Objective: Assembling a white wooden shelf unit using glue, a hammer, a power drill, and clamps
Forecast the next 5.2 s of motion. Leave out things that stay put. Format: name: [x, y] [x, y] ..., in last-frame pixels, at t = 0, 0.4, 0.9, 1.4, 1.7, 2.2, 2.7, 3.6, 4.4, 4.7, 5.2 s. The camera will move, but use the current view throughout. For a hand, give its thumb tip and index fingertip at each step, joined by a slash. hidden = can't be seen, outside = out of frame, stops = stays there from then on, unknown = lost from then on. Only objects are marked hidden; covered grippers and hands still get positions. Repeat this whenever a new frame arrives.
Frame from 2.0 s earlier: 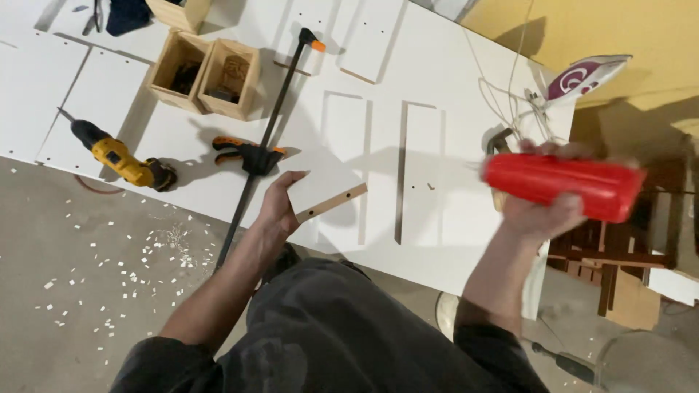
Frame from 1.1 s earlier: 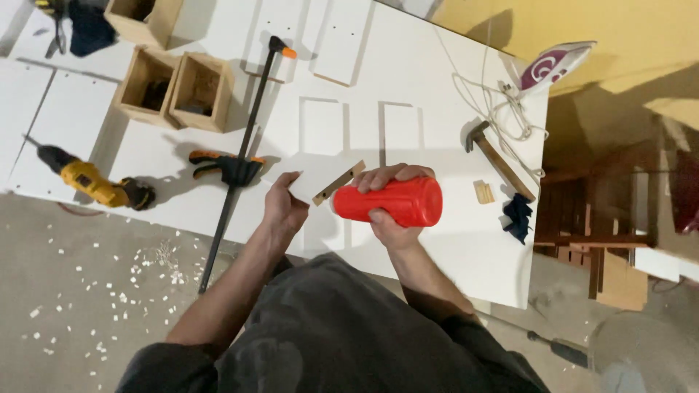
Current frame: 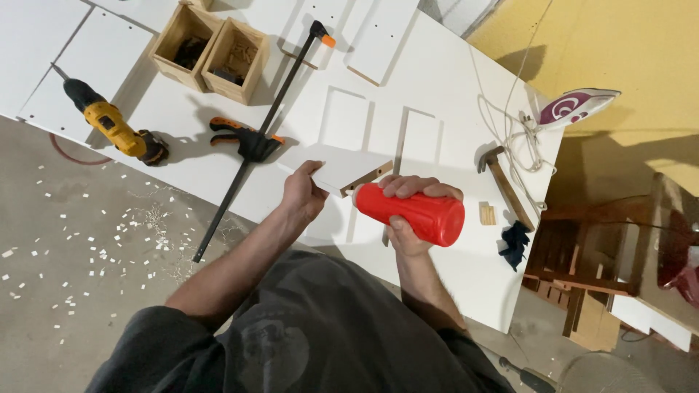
red glue bottle: [407, 210] [419, 208] [434, 201] [453, 197] [452, 192] [448, 205] [421, 205] [446, 204] stops
right hand: [386, 219]/[431, 196] [399, 215]/[445, 194] [419, 203]/[462, 185] [438, 200]/[483, 183] [438, 192]/[480, 178] [436, 214]/[481, 189] [406, 211]/[449, 186] [438, 216]/[482, 191] [435, 197]/[477, 178] [433, 198]/[474, 180] [429, 201]/[475, 183]

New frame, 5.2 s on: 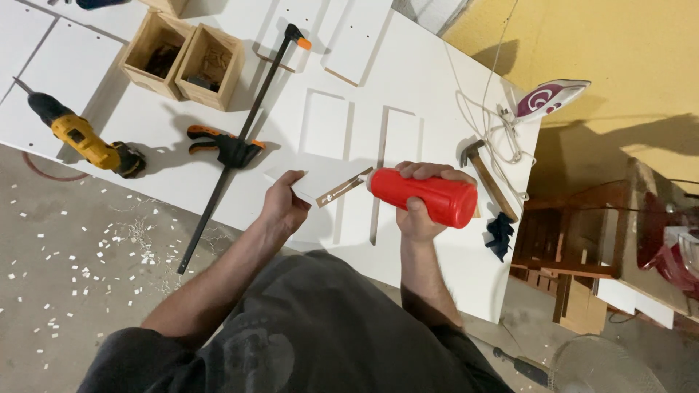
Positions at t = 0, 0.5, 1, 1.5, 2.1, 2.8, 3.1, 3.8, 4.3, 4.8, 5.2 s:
red glue bottle: [423, 195] [449, 175] [371, 162] [377, 154] stops
white board with edge holes: [325, 177] [324, 178] [302, 178] [316, 126] [343, 157] [340, 159] stops
left hand: [301, 175]/[300, 180] [303, 173]/[302, 177] [282, 175]/[285, 180] [324, 148]/[312, 123] [338, 175]/[334, 156] [336, 175]/[331, 159] [334, 176]/[330, 160] [334, 178]/[332, 162] stops
right hand: [406, 199]/[450, 179] [479, 177]/[480, 155] [375, 156]/[366, 160] [375, 162]/[374, 159] [348, 169]/[359, 179] [342, 169]/[353, 179] [345, 169]/[357, 182] [341, 168]/[356, 182] [347, 172]/[358, 183] stops

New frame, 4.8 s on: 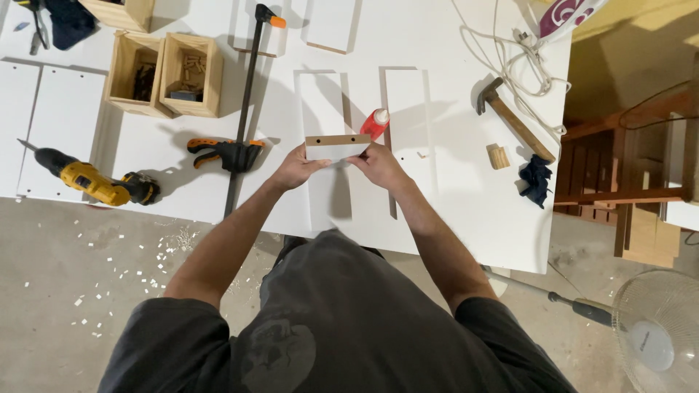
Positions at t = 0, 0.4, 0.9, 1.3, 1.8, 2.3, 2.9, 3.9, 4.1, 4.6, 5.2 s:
white board with edge holes: [336, 148] [337, 144] [337, 144] [328, 154] [324, 160] [325, 160] [326, 162] [323, 154] [325, 159] [323, 150] [332, 147]
left hand: [336, 164]/[333, 149] [335, 161]/[332, 146] [316, 154]/[311, 140] [312, 158]/[306, 146] [311, 168]/[304, 164] [313, 169]/[306, 163] [311, 169]/[304, 163] [318, 162]/[306, 158] [318, 165]/[302, 160] [319, 157]/[298, 155] [316, 162]/[309, 153]
right hand: [343, 155]/[354, 160] [342, 155]/[358, 161] [368, 131]/[363, 120] [301, 125]/[307, 127] [281, 122]/[302, 133] [286, 124]/[305, 132] [285, 128]/[302, 135] [259, 91]/[280, 66] [267, 117]/[290, 105] [258, 89]/[279, 71] [322, 100]/[334, 82]

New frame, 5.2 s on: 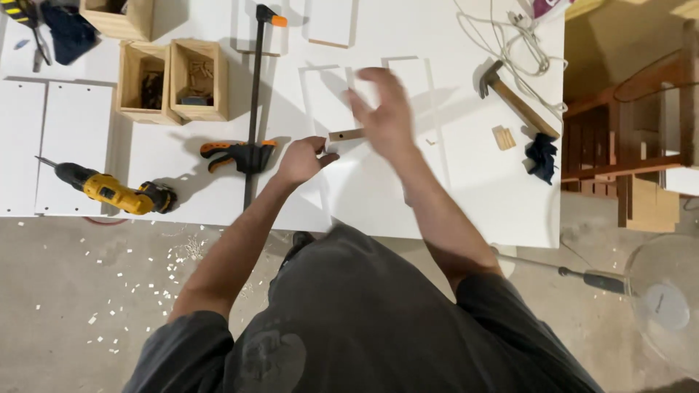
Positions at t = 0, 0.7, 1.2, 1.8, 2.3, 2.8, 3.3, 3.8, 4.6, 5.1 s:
red glue bottle: [390, 111] [390, 111] [390, 111] [386, 116] [406, 88] [552, 30] [397, 112] [387, 107] [382, 108] [381, 102]
white board with edge holes: [347, 143] [363, 149] [349, 149] [360, 146] [347, 153] [360, 144] [352, 140] [346, 143] stops
left hand: [336, 158]/[327, 150] [328, 181]/[323, 162] [349, 145]/[338, 135] [342, 154]/[334, 137] [315, 187]/[307, 180] [355, 154]/[347, 133] [351, 146]/[348, 134] stops
right hand: [349, 94]/[362, 76] [370, 169]/[366, 160] [317, 95]/[333, 93] [385, 128]/[403, 105] [409, 104]/[415, 94] [632, 47]/outside [361, 124]/[390, 85] [353, 110]/[380, 79] [348, 119]/[372, 88] [342, 113]/[370, 69]

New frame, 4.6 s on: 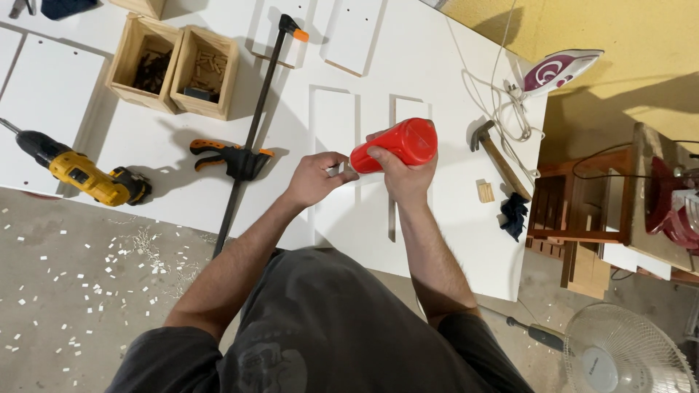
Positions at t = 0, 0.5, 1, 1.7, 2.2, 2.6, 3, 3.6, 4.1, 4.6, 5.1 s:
red glue bottle: [395, 147] [399, 144] [394, 143] [393, 146] [395, 146] [409, 146] [429, 149] [450, 150] [405, 144] stops
white board with edge holes: [344, 170] [345, 170] [342, 169] [342, 170] [343, 169] [351, 171] [362, 171] [365, 171] [351, 171] stops
right hand: [366, 153]/[397, 130] [366, 148]/[404, 115] [361, 147]/[393, 121] [361, 151]/[395, 126] [364, 151]/[398, 125] [379, 148]/[411, 126] [400, 150]/[435, 129] [422, 149]/[459, 130] [374, 145]/[405, 123] [373, 148]/[404, 125] [372, 151]/[403, 126]

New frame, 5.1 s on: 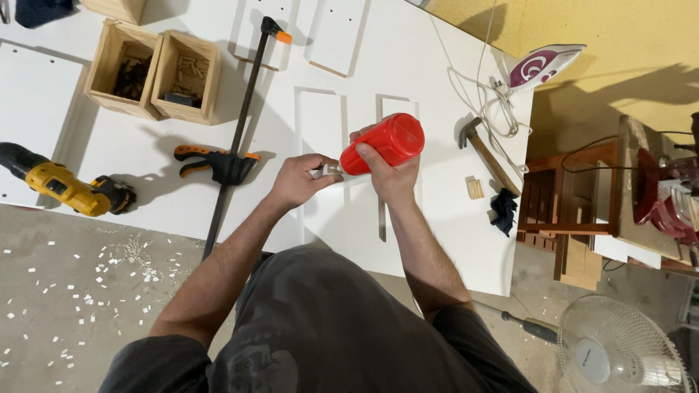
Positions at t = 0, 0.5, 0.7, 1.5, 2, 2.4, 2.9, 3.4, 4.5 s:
red glue bottle: [383, 144] [386, 146] [407, 148] [134, 140] [133, 131] stops
white board with edge holes: [337, 170] [338, 171] [343, 171] [359, 171] [359, 171] [359, 171] [346, 173] [411, 181] [424, 196]
white side panel: [322, 151] [322, 151] [322, 151] [322, 151] [322, 151] [322, 151] [322, 151] [328, 157] [341, 158]
white side panel: [398, 106] [398, 106] [398, 106] [398, 106] [419, 165] [431, 165] [435, 168] [480, 182] [495, 194]
left hand: [341, 179]/[339, 165] [341, 180]/[339, 165] [340, 180]/[339, 161] [161, 140]/[126, 134] [148, 130]/[115, 119] [169, 153]/[147, 148] [328, 189]/[319, 178] [365, 185]/[365, 178] [387, 184]/[379, 191]
right hand: [354, 151]/[384, 125] [355, 152]/[386, 125] [390, 148]/[421, 122] [289, 238]/[294, 245] [409, 207]/[434, 204] [394, 213]/[435, 203] [407, 205]/[419, 211] [442, 214]/[445, 207] [432, 222]/[439, 208]

